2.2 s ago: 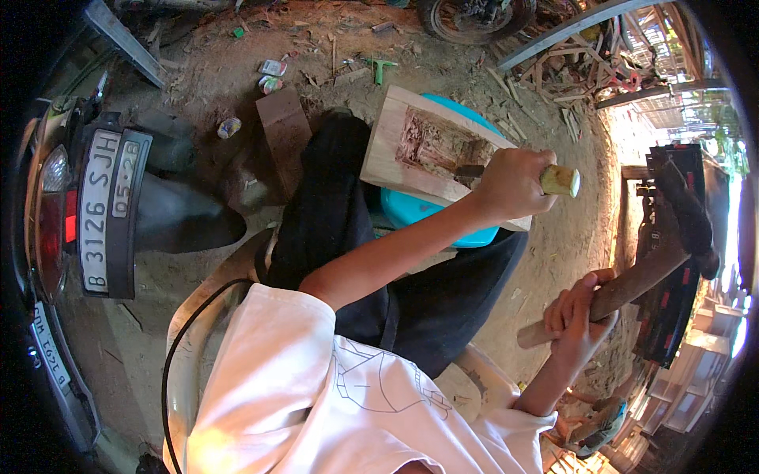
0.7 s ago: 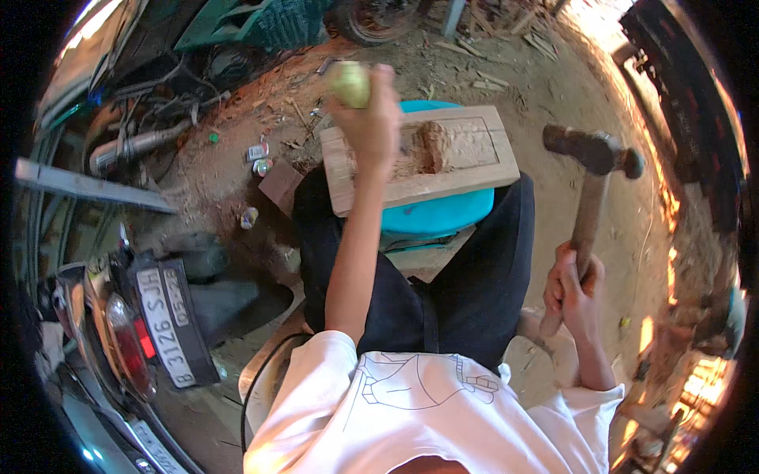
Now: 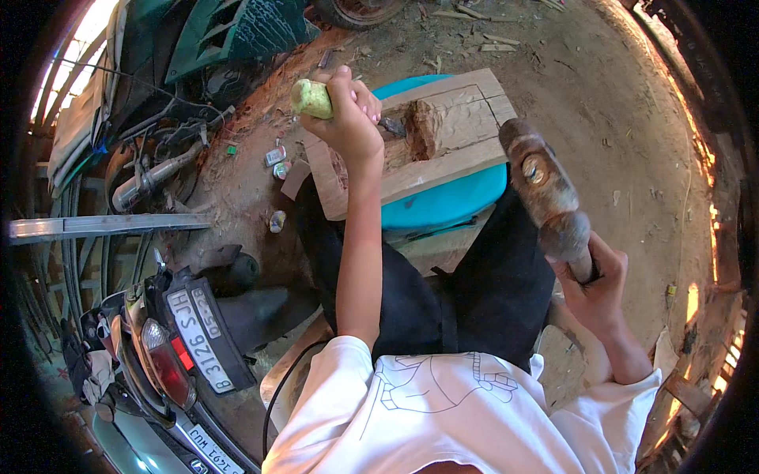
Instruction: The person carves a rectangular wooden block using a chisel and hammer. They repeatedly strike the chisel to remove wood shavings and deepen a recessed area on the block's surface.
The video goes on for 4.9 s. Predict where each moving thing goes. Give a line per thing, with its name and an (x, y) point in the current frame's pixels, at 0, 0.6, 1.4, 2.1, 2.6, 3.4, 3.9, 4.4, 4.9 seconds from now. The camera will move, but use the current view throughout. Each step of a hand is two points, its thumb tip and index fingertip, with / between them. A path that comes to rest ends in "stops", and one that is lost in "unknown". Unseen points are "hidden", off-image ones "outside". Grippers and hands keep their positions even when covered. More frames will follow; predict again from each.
chisel with yellow-green handle: (344, 110) (339, 109) (352, 103) (366, 81) (371, 82) (391, 72) (395, 67) (404, 65) (432, 72)
wooden-handled hammer: (567, 235) (589, 194) (596, 188) (475, 73) (460, 52) (482, 67) (505, 40) (479, 71) (492, 74)
left hand: (344, 69)/(342, 95) (337, 67)/(336, 92) (359, 65)/(356, 81) (375, 47)/(380, 64) (373, 48)/(387, 71) (400, 38)/(409, 58) (409, 42)/(413, 61) (417, 40)/(420, 57) (454, 52)/(444, 70)
right hand: (549, 255)/(569, 258) (563, 235)/(572, 249) (565, 237)/(572, 251) (492, 157)/(506, 146) (470, 159)/(490, 138) (477, 157)/(514, 165) (485, 130)/(507, 145) (489, 140)/(514, 154) (494, 159)/(519, 169)

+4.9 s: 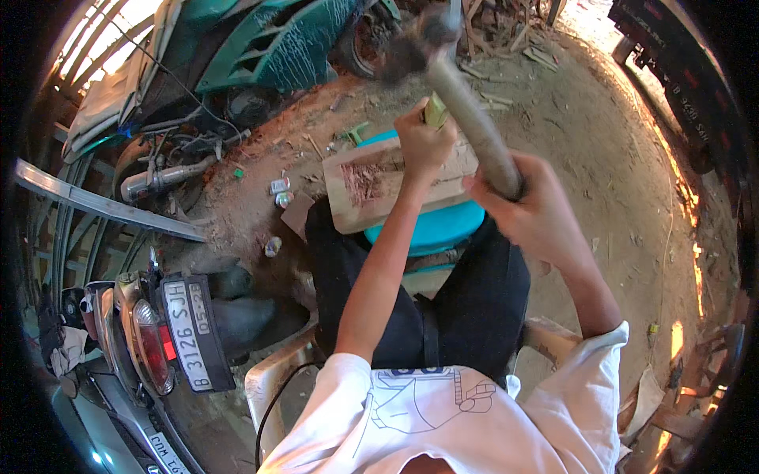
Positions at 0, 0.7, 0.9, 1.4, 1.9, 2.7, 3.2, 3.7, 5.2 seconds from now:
chisel with yellow-green handle: (432, 121) (428, 120) (424, 118) (425, 117) (430, 112) (417, 99) (395, 104) (409, 104) (324, 118)
wooden-handled hammer: (470, 121) (526, 111) (536, 123) (569, 90) (556, 108) (535, 136) (503, 128) (506, 111) (527, 238)
left hand: (450, 107)/(441, 120) (443, 107)/(436, 121) (439, 103)/(433, 118) (440, 108)/(435, 121) (443, 99)/(440, 115) (435, 90)/(429, 109) (417, 93)/(409, 106) (428, 92)/(421, 113) (328, 82)/(325, 108)
right hand: (468, 177)/(486, 186) (498, 170)/(511, 181) (516, 181)/(530, 198) (534, 140)/(544, 155) (515, 138)/(524, 141) (530, 152)/(535, 162) (491, 147)/(505, 165) (501, 155)/(515, 166) (526, 267)/(534, 269)

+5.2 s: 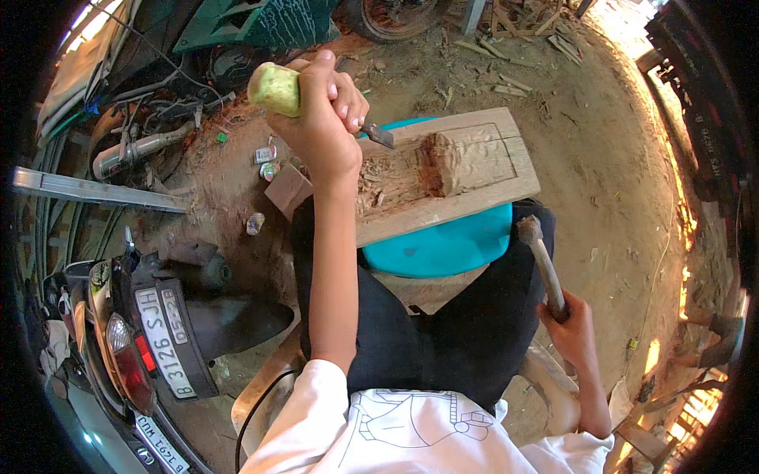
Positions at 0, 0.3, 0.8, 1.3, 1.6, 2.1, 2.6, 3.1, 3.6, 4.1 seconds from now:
chisel with yellow-green handle: (318, 108) (335, 109) (369, 115) (419, 123) (346, 117) (361, 115) (359, 120) (354, 119) (353, 123) (435, 144)
left hand: (330, 52)/(321, 93) (346, 60)/(337, 93) (384, 68)/(377, 103) (444, 90)/(443, 108) (360, 69)/(348, 95) (377, 67)/(368, 101) (369, 78)/(364, 103) (366, 78)/(361, 106) (383, 86)/(374, 101) (464, 159)/(437, 132)
right hand: (541, 306)/(547, 307) (545, 305)/(555, 310) (546, 308)/(559, 306) (548, 308)/(560, 304) (546, 307)/(556, 305) (546, 303)/(560, 307) (546, 306)/(559, 307) (548, 307)/(560, 306) (533, 303)/(539, 310) (541, 280)/(539, 305)

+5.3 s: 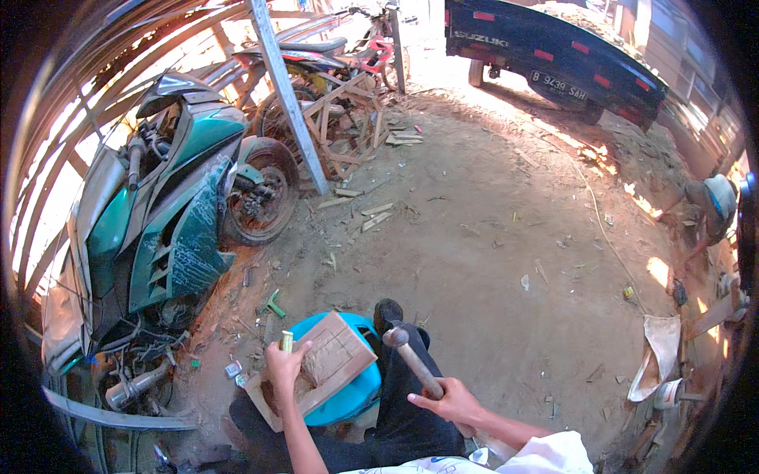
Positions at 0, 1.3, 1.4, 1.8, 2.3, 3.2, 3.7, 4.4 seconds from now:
chisel with yellow-green handle: (286, 348) (287, 312) (282, 310) (281, 314) (297, 315) (306, 321) (266, 326) (274, 387)
wooden-handled hammer: (417, 367) (425, 338) (411, 307) (383, 316) (399, 330) (382, 259) (404, 383) (404, 376)
carved rectangular wooden block: (311, 371) (311, 371) (311, 371) (316, 368) (322, 375) (332, 385) stops
turquoise plastic stool: (334, 385) (341, 372) (337, 374) (337, 376) (346, 382) (361, 382) (338, 407) (338, 407)
left hand: (310, 344)/(290, 349) (303, 312)/(293, 303) (299, 318)/(289, 317) (299, 315)/(285, 327) (316, 321)/(302, 330) (326, 324)/(310, 332) (273, 309)/(280, 314) (267, 366)/(274, 376)
right hand: (412, 397)/(430, 403) (418, 361)/(418, 360) (400, 329)/(399, 327) (372, 327)/(372, 327) (388, 343)/(386, 341) (368, 270)/(375, 285) (399, 406)/(420, 417) (402, 396)/(422, 404)

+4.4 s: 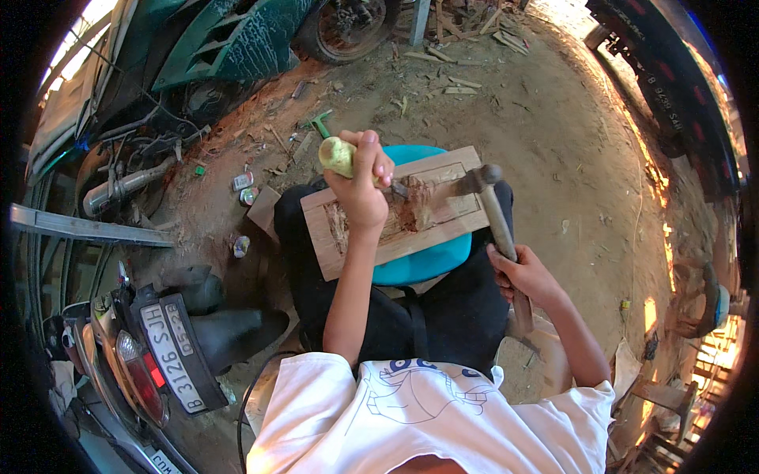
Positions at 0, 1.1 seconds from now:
chisel with yellow-green handle: (359, 168) (396, 162)
wooden-handled hammer: (498, 228) (511, 217)
left hand: (370, 132)/(367, 152) (423, 143)/(411, 160)

